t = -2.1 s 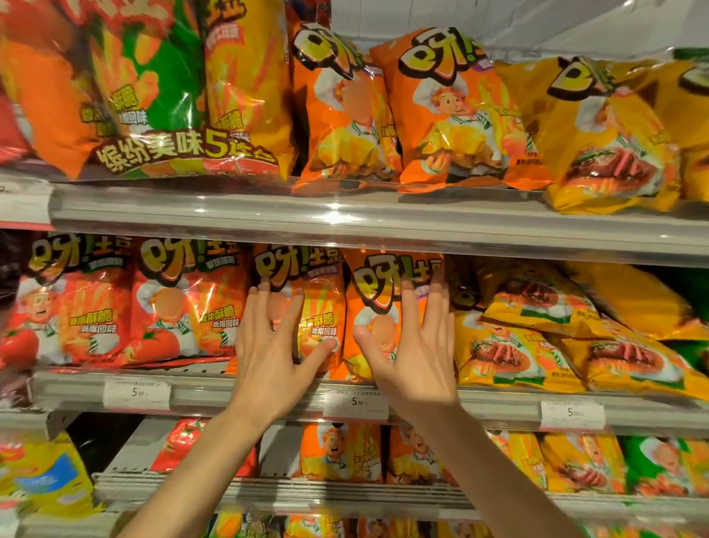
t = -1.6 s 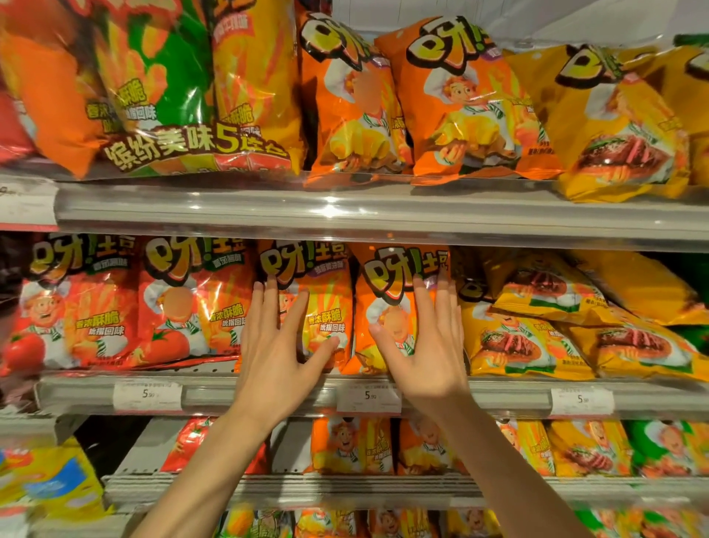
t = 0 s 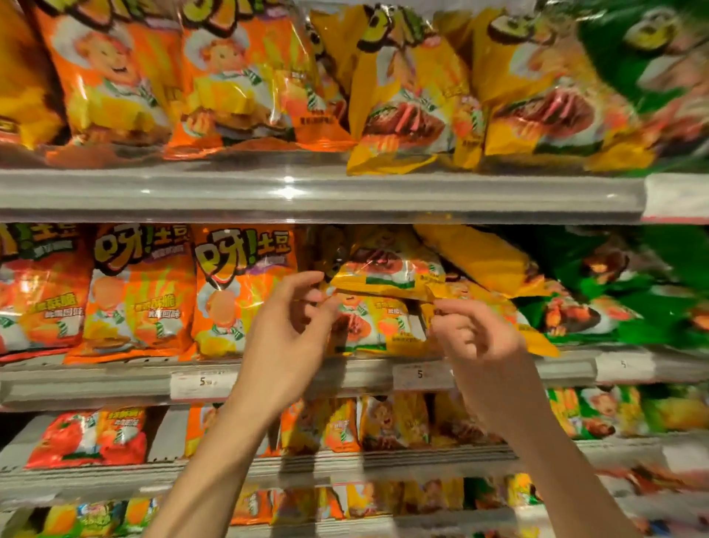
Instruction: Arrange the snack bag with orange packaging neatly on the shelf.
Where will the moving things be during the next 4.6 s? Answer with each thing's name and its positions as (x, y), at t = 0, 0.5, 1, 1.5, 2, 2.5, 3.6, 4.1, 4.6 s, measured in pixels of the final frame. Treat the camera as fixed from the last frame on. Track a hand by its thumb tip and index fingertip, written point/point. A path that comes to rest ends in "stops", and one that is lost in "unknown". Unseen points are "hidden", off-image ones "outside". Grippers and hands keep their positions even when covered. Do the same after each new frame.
yellow steak-flavor snack bag: (385, 263) (386, 263) (358, 283) (353, 297) (336, 307) (343, 305) (343, 304) (348, 305) (353, 309)
yellow steak-flavor snack bag: (482, 258) (482, 258) (482, 258) (482, 258) (469, 257) (461, 258) (459, 263) (471, 262) (499, 262)
left hand: (336, 297)/(326, 274) (373, 254)/(350, 245) (323, 275)/(314, 272) (350, 253)/(313, 232) (320, 270)/(281, 235) (321, 268)/(286, 238) (324, 269)/(286, 240) (329, 267)/(292, 238) (332, 276)/(297, 239)
right hand: (438, 320)/(434, 312) (422, 267)/(435, 252) (386, 246)/(411, 246) (395, 274)/(412, 251) (473, 282)/(519, 249) (472, 272)/(510, 261) (459, 276)/(501, 254) (461, 266)/(507, 251) (454, 267)/(472, 251)

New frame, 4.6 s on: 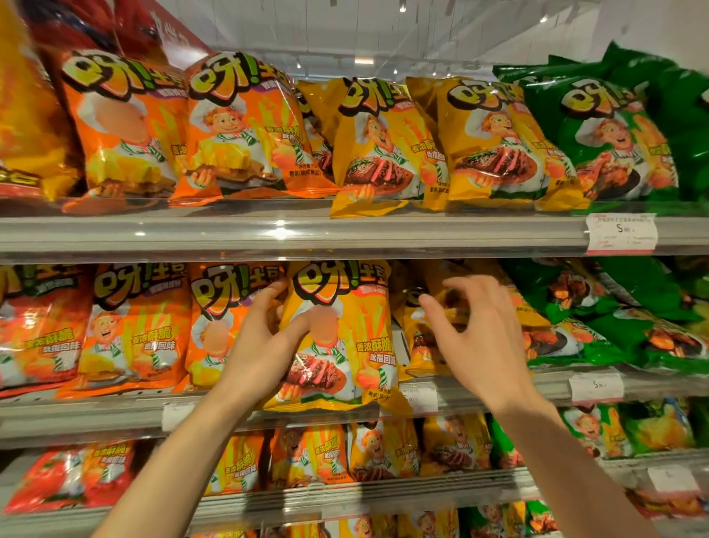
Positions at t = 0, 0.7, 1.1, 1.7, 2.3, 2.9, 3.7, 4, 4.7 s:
yellow steak-flavor snack bag: (338, 337) (257, 354) (242, 354) (242, 350) (240, 349) (293, 343) (354, 317) (345, 319) (346, 316)
yellow steak-flavor snack bag: hidden (342, 339) (341, 331) (343, 311) (343, 303) (354, 317) hidden hidden hidden
left hand: (318, 307)/(286, 274) (229, 319)/(206, 293) (215, 314)/(188, 290) (207, 311)/(185, 287) (208, 313)/(187, 288) (271, 310)/(232, 281) (261, 336)/(242, 302) (261, 333)/(243, 303) (261, 366)/(263, 346)
right hand: (428, 296)/(445, 281) (331, 302)/(359, 287) (325, 324)/(369, 296) (347, 304)/(371, 301) (346, 302)/(369, 299) (336, 279)/(353, 282) (339, 294)/(391, 276) (319, 307)/(366, 274) (339, 366)/(348, 338)

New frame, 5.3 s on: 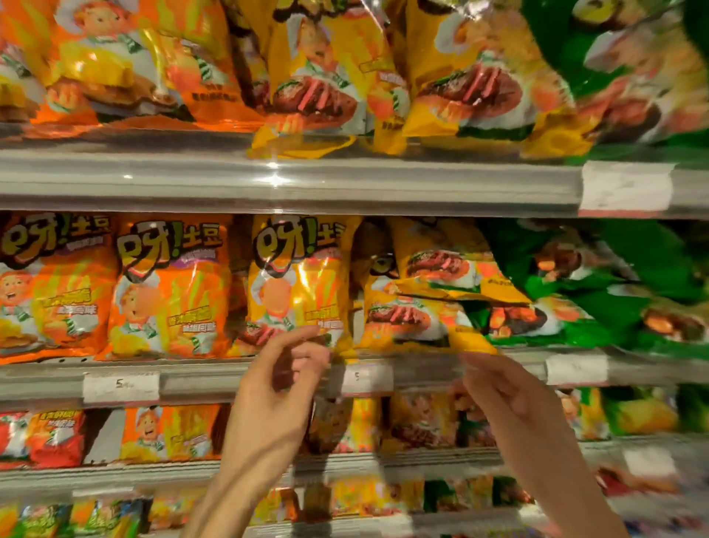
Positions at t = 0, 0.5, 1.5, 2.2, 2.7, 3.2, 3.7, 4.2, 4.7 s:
yellow steak-flavor snack bag: (449, 261) (449, 263) (420, 313) (302, 319) (296, 316) (300, 318) (299, 315) (307, 318) (315, 317)
yellow steak-flavor snack bag: (410, 319) (410, 319) hidden (409, 303) (407, 287) (433, 281) (407, 266) stops
left hand: (324, 350)/(325, 336) (457, 265)/(403, 241) (402, 264)/(370, 251) (287, 283)/(260, 257) (271, 278)/(242, 255) (275, 278)/(243, 255) (273, 275)/(240, 250) (284, 279)/(255, 252) (297, 285)/(262, 250)
right hand: (469, 376)/(458, 365) (533, 316)/(527, 310) (468, 281)/(474, 265) (390, 281)/(440, 262) (399, 269)/(446, 239) (439, 266)/(492, 249) (414, 250)/(450, 221) (397, 273)/(426, 272) (410, 260)/(428, 244)

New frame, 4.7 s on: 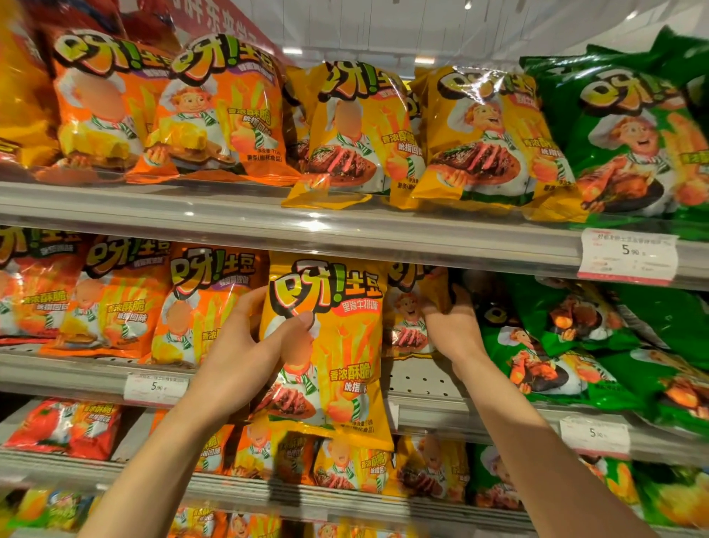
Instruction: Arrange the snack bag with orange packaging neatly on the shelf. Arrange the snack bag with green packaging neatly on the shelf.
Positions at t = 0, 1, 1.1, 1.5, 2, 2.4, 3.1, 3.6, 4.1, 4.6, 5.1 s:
yellow steak-flavor snack bag: (325, 346) (414, 329) stops
green chicken-flavor snack bag: (571, 316) (571, 316) (571, 316) (571, 316) (571, 316) (571, 316) (571, 316) (581, 311) (554, 319) (535, 335) (546, 335)
green chicken-flavor snack bag: (665, 319) (665, 319) (665, 319) (665, 319) (665, 319) (665, 319) (665, 319) (665, 319) (665, 319) (665, 319) (640, 320)
left hand: (310, 315)/(285, 281) (338, 331)/(317, 299) (336, 333)/(317, 298) (337, 332)/(318, 297) (338, 360)/(334, 332) (380, 428)/(389, 409) (576, 363)/(561, 350) (580, 298)/(519, 275) (555, 304)/(500, 286) (534, 312)/(502, 303) (539, 304)/(499, 280)
right hand: (424, 303)/(443, 289) (419, 305)/(471, 285) (394, 322)/(453, 294) (385, 331)/(432, 306) (431, 382)/(449, 347) (516, 467)/(511, 448) outside (678, 351)/(666, 343) (627, 331)/(622, 317) (607, 330)/(594, 319) (663, 337)/(704, 311)

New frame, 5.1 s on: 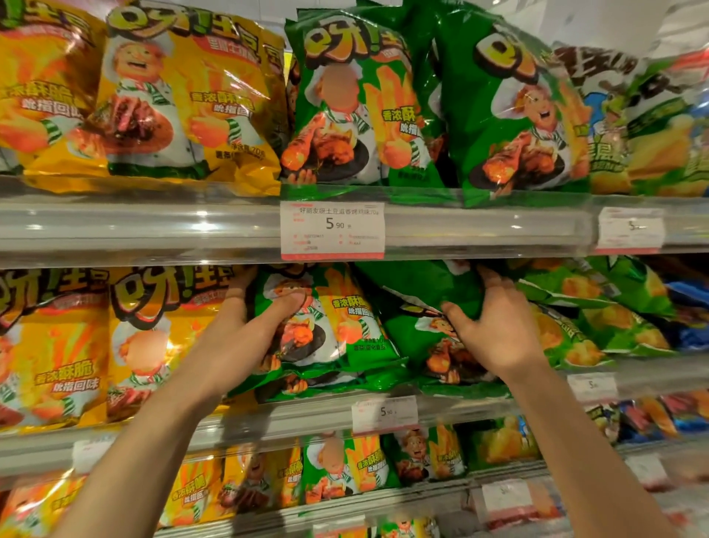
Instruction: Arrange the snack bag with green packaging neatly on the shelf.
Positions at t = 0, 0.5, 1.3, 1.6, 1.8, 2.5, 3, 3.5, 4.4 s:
green chicken-flavor snack bag: (319, 322) (316, 318) (321, 319) (319, 319) (321, 318) (309, 348) (288, 382) (213, 376) (156, 367)
green chicken-flavor snack bag: (321, 383) (321, 383) (321, 383) (321, 383) (321, 383) (321, 383) (321, 383) (321, 383) (311, 319)
green chicken-flavor snack bag: (432, 288) (427, 292) (426, 291) (450, 292) (463, 289) (478, 293) stops
left hand: (295, 291)/(272, 267) (294, 288)/(275, 275) (300, 289)/(280, 275) (301, 290)/(285, 277) (303, 287)/(285, 272) (293, 340)/(250, 276) (260, 360)/(246, 310) (192, 357)/(167, 315) (117, 347)/(99, 321)
right hand: (445, 304)/(481, 273) (420, 295)/(446, 276) (413, 309)/(448, 265) (440, 304)/(480, 271) (447, 305)/(498, 282) (341, 328)/(366, 298) (306, 379)/(343, 328) (246, 374)/(271, 327) (293, 315)/(343, 282)

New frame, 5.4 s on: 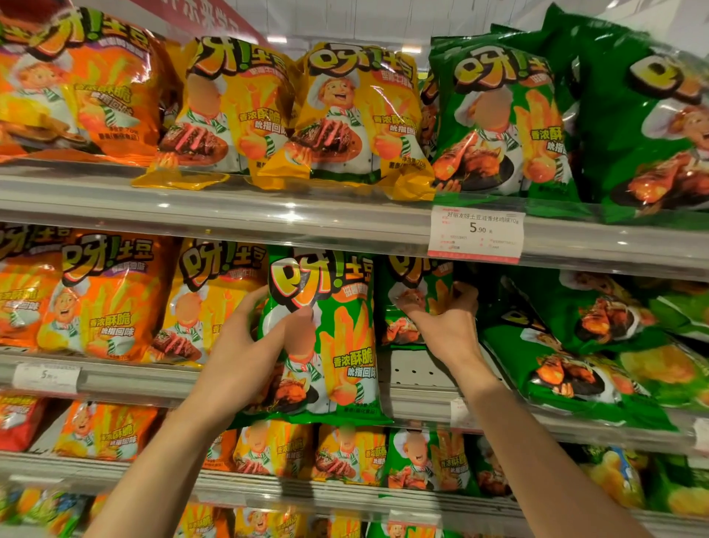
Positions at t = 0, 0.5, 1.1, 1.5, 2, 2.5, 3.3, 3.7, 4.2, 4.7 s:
green chicken-flavor snack bag: (321, 335) (397, 323) (426, 321) stops
green chicken-flavor snack bag: (419, 300) (450, 310) hidden hidden hidden hidden hidden hidden hidden hidden
green chicken-flavor snack bag: (593, 313) (593, 313) (593, 313) (593, 313) (593, 313) (593, 313) (593, 313) (592, 310) (570, 321) (559, 346)
left hand: (305, 310)/(289, 280) (396, 299)/(357, 273) (431, 284)/(386, 264) (432, 312)/(410, 280) (363, 388)/(372, 365) (444, 409)/(445, 399) (607, 335)/(572, 312) (628, 312)/(549, 279) (590, 319)/(538, 288) (586, 286)/(528, 286)
right hand: (395, 302)/(450, 286) (476, 271)/(461, 279) (452, 297)/(454, 297) (446, 318)/(456, 314) (467, 401)/(464, 378) (556, 446)/(546, 439) (700, 375)/(688, 371) (666, 328)/(657, 311) (654, 298)/(624, 307) (629, 312)/(608, 302)

